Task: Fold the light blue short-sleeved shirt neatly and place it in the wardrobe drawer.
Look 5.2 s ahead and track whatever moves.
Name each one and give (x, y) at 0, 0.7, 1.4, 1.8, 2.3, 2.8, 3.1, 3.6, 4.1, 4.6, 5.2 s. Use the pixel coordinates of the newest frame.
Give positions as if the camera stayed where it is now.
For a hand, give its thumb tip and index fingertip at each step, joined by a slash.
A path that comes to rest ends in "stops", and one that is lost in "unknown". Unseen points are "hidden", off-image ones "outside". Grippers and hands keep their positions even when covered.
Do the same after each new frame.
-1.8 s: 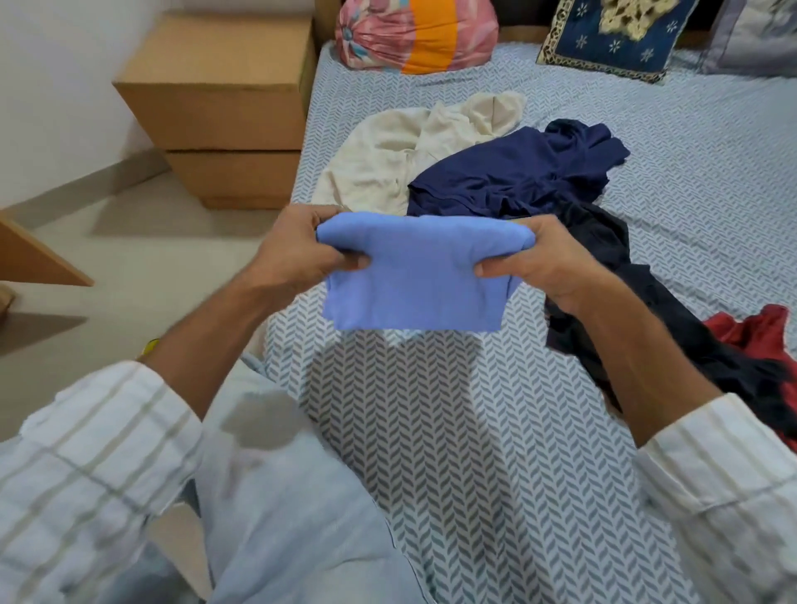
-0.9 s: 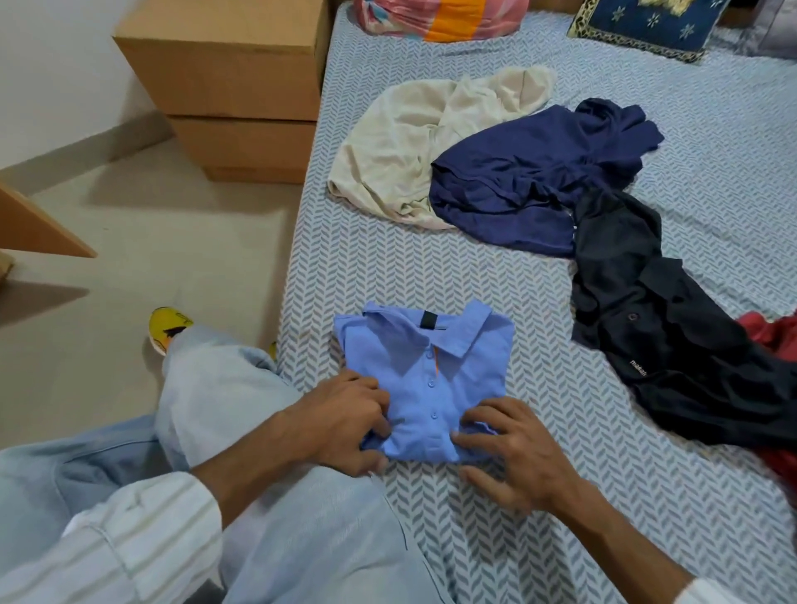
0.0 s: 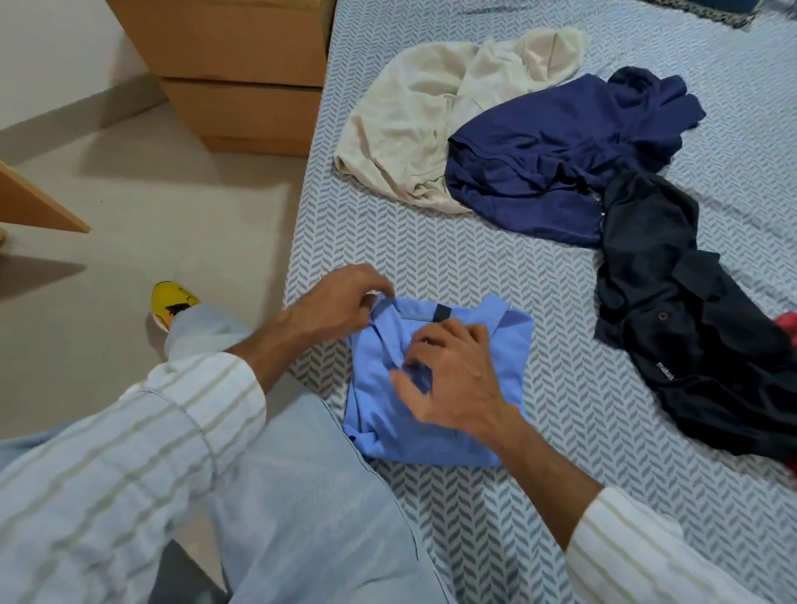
left hand: (359, 308)/(386, 300) (420, 321)/(425, 323) (466, 361)/(451, 367) (388, 286)/(376, 298) (367, 312)/(333, 311) (366, 404)/(349, 417) (368, 416)/(352, 427) (365, 428)/(352, 428) (370, 470)/(352, 429) (416, 448)/(409, 381) (387, 368)/(341, 354)
right hand: (398, 366)/(417, 365) (498, 302)/(463, 302) (463, 302)/(479, 313) (469, 269)/(487, 297) (504, 312)/(529, 306) (503, 397)/(527, 425) (502, 404)/(516, 424) (494, 430)/(491, 426) (489, 454)/(509, 426) (430, 418)/(439, 372) (482, 366)/(495, 383)

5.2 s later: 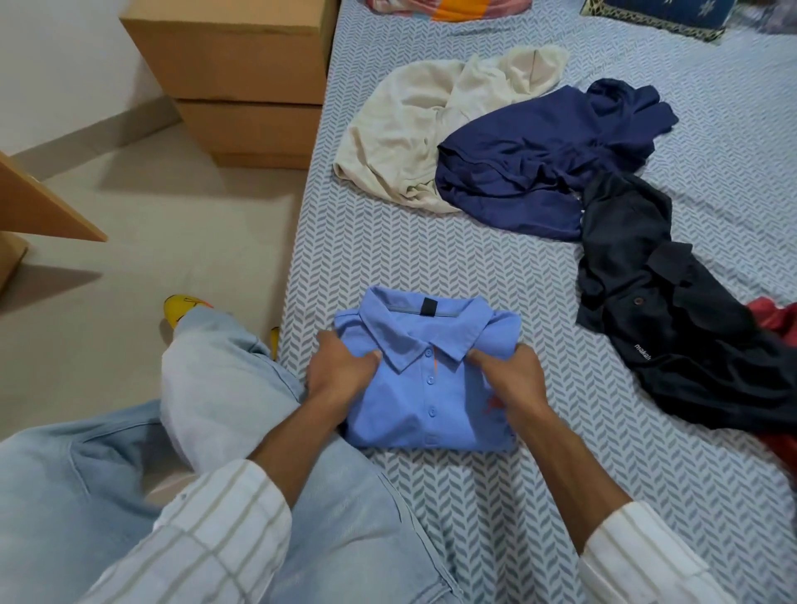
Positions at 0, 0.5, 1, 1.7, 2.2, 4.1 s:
light blue polo shirt: (428, 375) (413, 349) outside outside hidden outside
left hand: (381, 351)/(340, 341) (358, 310)/(364, 307) (3, 327)/(25, 266) outside unknown
right hand: (470, 348)/(482, 365) (461, 320)/(462, 306) (229, 264)/(220, 213) outside outside outside

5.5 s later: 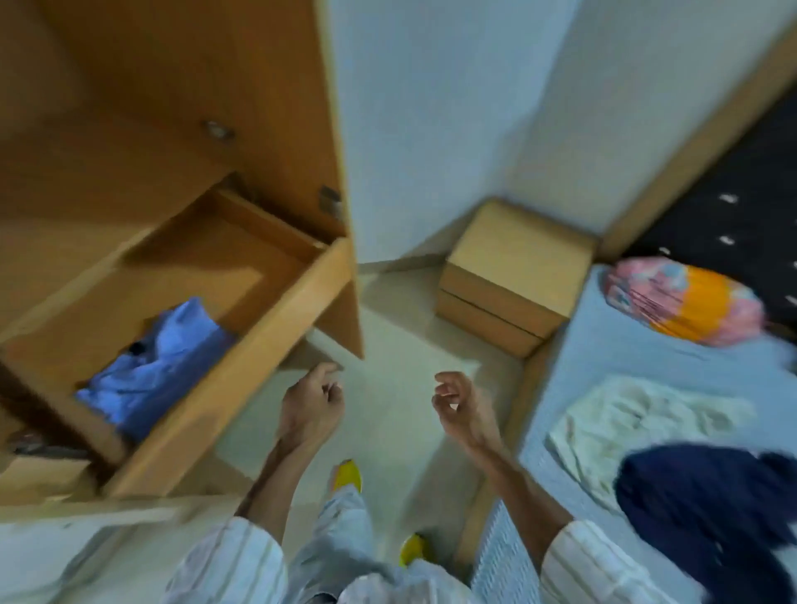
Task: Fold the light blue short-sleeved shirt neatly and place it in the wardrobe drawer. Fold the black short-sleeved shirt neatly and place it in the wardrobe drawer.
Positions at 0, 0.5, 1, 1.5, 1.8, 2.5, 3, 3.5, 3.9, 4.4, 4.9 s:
left hand: (336, 386)/(337, 370) (533, 563)/(539, 550) outside outside outside outside outside outside outside outside outside
right hand: (440, 402)/(434, 384) outside outside outside outside outside outside outside outside outside outside

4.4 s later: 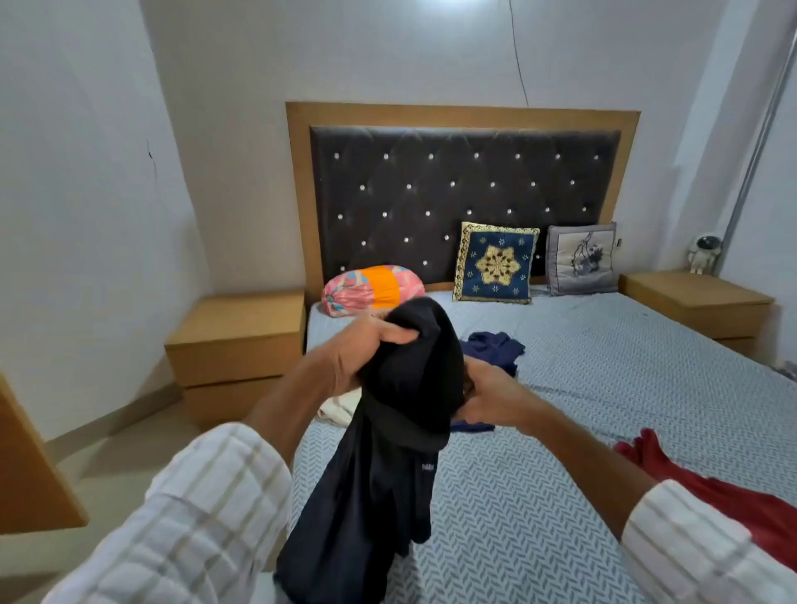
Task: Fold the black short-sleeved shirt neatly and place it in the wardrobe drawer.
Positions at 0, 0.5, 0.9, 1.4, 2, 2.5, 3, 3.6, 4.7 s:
black polo shirt: (380, 461) (408, 446) (432, 474) (410, 432) (443, 385) (441, 434) (459, 435) (468, 466) (476, 505)
left hand: (415, 340)/(429, 324) (389, 348)/(400, 349) (450, 476)/(450, 452) (425, 349)/(401, 338) (377, 237)/(383, 252) (373, 290)/(397, 299) (383, 311)/(399, 324) (392, 377)/(389, 378) (380, 425)/(363, 433)
right hand: (437, 418)/(433, 378) (455, 338)/(468, 330) (482, 325)/(492, 311) (509, 312)/(529, 295) (546, 274)/(556, 254) (544, 384)/(547, 374) (560, 359)/(588, 388) (616, 441)/(593, 423) (566, 452)/(588, 461)

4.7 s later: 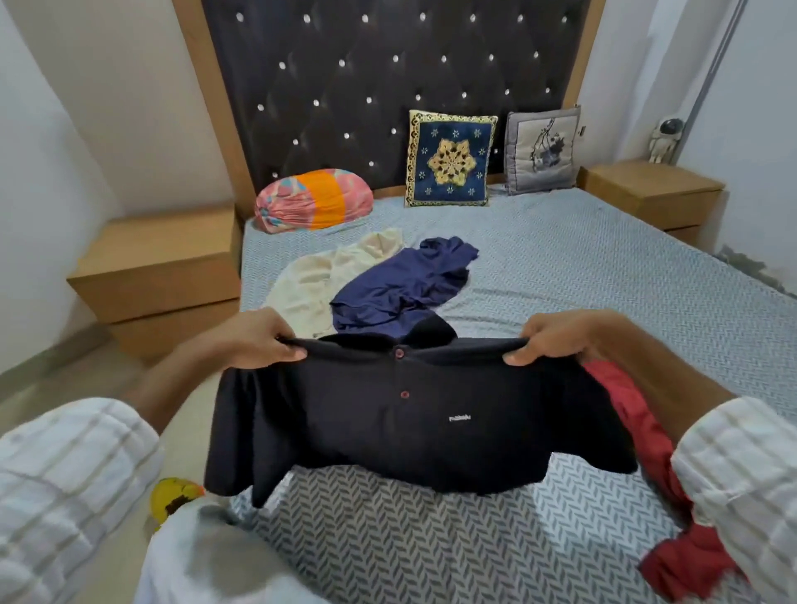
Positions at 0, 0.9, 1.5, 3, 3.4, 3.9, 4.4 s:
black polo shirt: (417, 417) (395, 152) (387, 394) (386, 427) (386, 408) (389, 420) (397, 419)
left hand: (300, 352)/(280, 363) (287, 148)/(298, 127) (311, 508)/(326, 500) (363, 569)/(371, 549) (488, 579)/(466, 542) (460, 576)/(470, 575) (505, 565)/(489, 541)
right hand: (504, 360)/(526, 367) (503, 140)/(488, 117) (507, 498)/(479, 477) (481, 524)/(477, 503) (498, 489)/(511, 492) (535, 437)/(544, 428) (580, 445)/(608, 457)

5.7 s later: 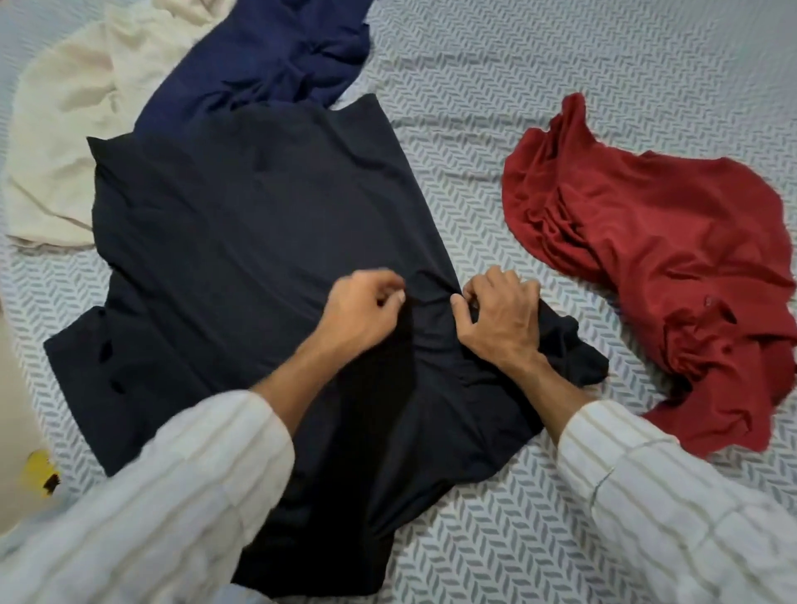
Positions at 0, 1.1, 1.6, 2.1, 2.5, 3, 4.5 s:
black polo shirt: (286, 318) (321, 309) (342, 305) (346, 303) (348, 300) (288, 313) (288, 370)
left hand: (396, 291)/(401, 283) (382, 78)/(357, 87) unknown
right hand: (460, 296)/(476, 305) (466, 293)/(475, 305) (471, 300)/(478, 306) (475, 296)/(481, 302) (474, 307)/(482, 305) (475, 303)/(481, 304) outside/(234, 536)

